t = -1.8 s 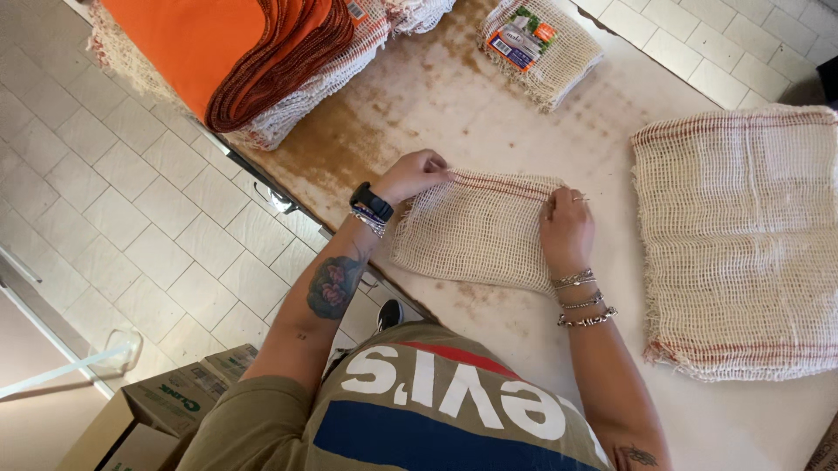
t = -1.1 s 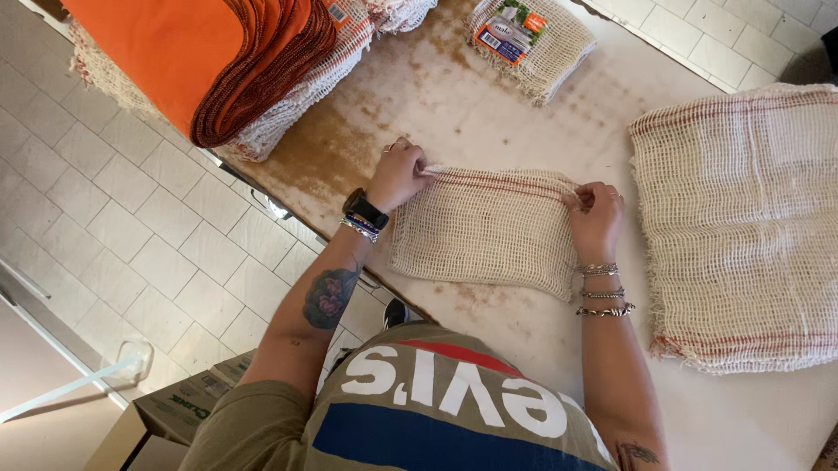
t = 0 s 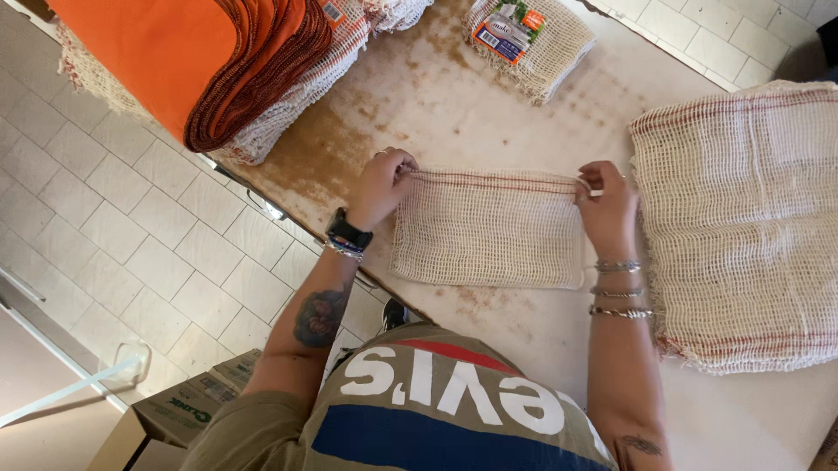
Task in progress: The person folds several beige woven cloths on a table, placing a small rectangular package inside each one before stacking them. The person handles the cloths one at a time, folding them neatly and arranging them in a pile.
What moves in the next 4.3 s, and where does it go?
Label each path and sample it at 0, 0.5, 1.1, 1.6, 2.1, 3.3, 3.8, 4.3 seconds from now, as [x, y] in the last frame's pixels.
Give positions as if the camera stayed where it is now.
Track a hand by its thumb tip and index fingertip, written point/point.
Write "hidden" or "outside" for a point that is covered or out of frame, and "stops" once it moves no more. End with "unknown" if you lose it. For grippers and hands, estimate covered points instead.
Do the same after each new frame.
beige woven cloth with red stripes: [488, 229] [482, 230] [478, 232] [474, 256] [491, 232] [504, 216] [500, 200] [510, 160]
left hand: [410, 180]/[414, 172] [424, 186]/[415, 173] [397, 231]/[392, 216] [391, 305]/[403, 272] [478, 190]/[473, 184] [483, 168]/[480, 153] [424, 187]/[425, 171] [460, 129]/[472, 106]
right hand: [580, 188]/[584, 173] [565, 185]/[571, 182] [461, 325]/[451, 291] [477, 343]/[472, 334] [542, 246]/[564, 219] [560, 232]/[572, 224] [543, 258]/[561, 241] [543, 187]/[558, 153]

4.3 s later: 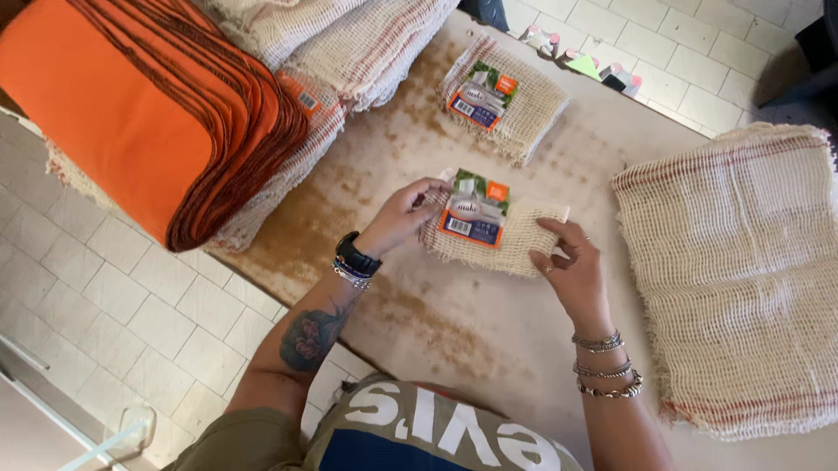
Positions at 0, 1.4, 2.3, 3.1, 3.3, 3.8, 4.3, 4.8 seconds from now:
beige woven cloth with red stripes: [495, 226] [514, 95] stops
beige woven cloth with red stripes: [736, 281] [759, 269] [567, 348] [468, 375] [444, 375] [372, 412] [401, 248] [455, 311]
left hand: [441, 205]/[451, 180] [404, 289]/[405, 279] [491, 410]/[492, 397] [383, 448]/[378, 440] outside outside [136, 429]/[190, 303] [385, 404]/[393, 385]
right hand: [530, 255]/[542, 221] [686, 378]/[697, 381] [501, 429]/[514, 407] [496, 399]/[508, 381] [496, 362]/[497, 350] outside [621, 298]/[595, 281] [571, 407]/[556, 397]

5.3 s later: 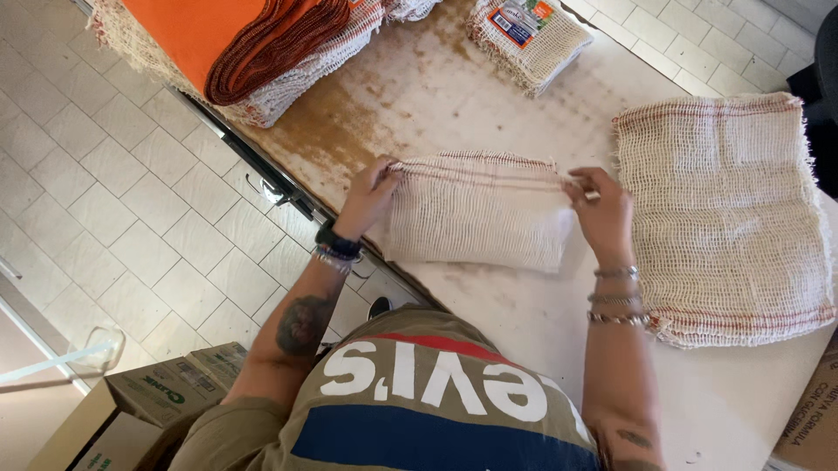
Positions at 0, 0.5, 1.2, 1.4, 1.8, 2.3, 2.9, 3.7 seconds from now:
beige woven cloth with red stripes: [479, 213] [464, 215] [463, 215] [461, 206] [462, 209] [471, 217] [461, 239] [459, 231]
left hand: [401, 175]/[403, 172] [441, 187]/[436, 185] [429, 195]/[424, 187] [414, 177]/[407, 171] [394, 172]/[387, 169] [390, 214]/[392, 196] [405, 256]/[415, 242] [445, 197]/[435, 168]
right hand: [567, 190]/[569, 176] [524, 192]/[526, 172] [497, 187]/[515, 165] [492, 186]/[515, 160] [486, 191]/[511, 157] [433, 305]/[429, 268] [491, 274]/[492, 266] [513, 233]/[522, 223]

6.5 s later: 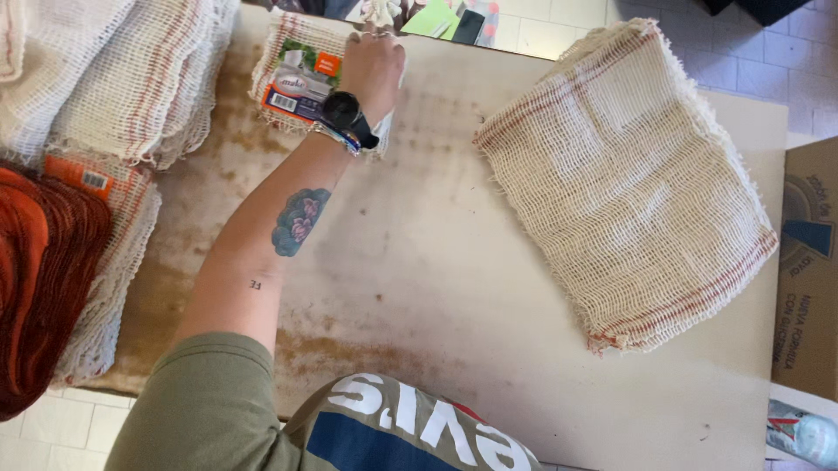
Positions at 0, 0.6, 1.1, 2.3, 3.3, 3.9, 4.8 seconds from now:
beige woven cloth with red stripes: [626, 190] [620, 192] [588, 248] outside [351, 325] [359, 269] [354, 282]
left hand: [399, 75]/[394, 57] [429, 263]/[430, 238] [500, 424]/[504, 385] outside outside [257, 282]/[242, 275] [291, 367]/[283, 358]

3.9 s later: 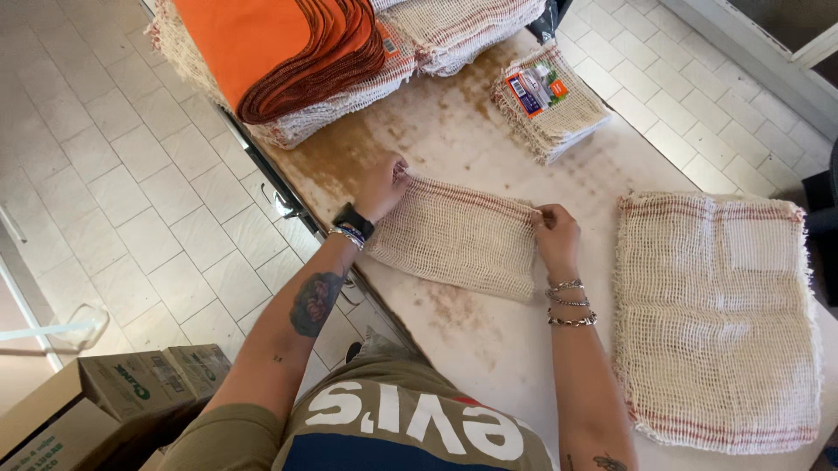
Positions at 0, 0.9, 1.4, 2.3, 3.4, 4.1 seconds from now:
beige woven cloth with red stripes: [456, 237] [453, 237] [461, 266] [472, 284] [481, 234] [474, 227]
left hand: [408, 179]/[405, 167] [388, 244]/[388, 234] [386, 257]/[387, 231] [450, 244]/[453, 229] [419, 229]/[422, 209] [455, 209]/[445, 206]
right hand: [536, 214]/[537, 210] [459, 263]/[488, 217] [419, 353]/[419, 335] [513, 304]/[522, 303] [524, 315]/[532, 296] [503, 260]/[515, 257]

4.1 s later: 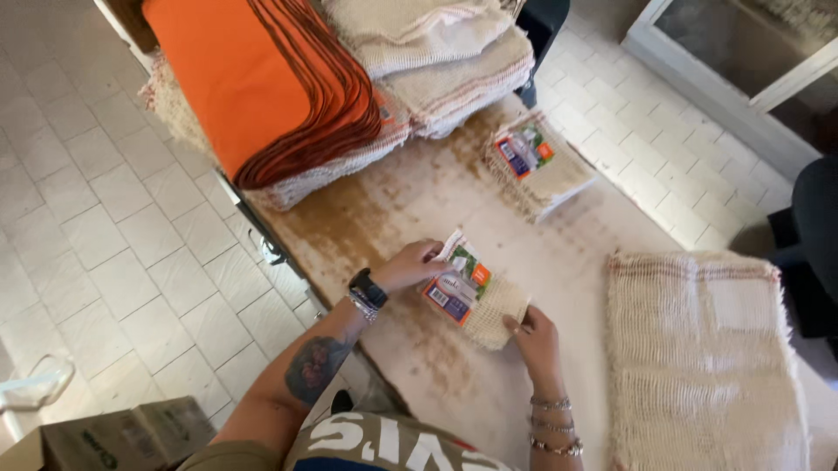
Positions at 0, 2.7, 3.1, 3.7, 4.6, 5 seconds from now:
beige woven cloth with red stripes: [474, 290] [544, 161] stops
beige woven cloth with red stripes: [703, 366] [703, 366] [703, 366] [683, 421] outside outside

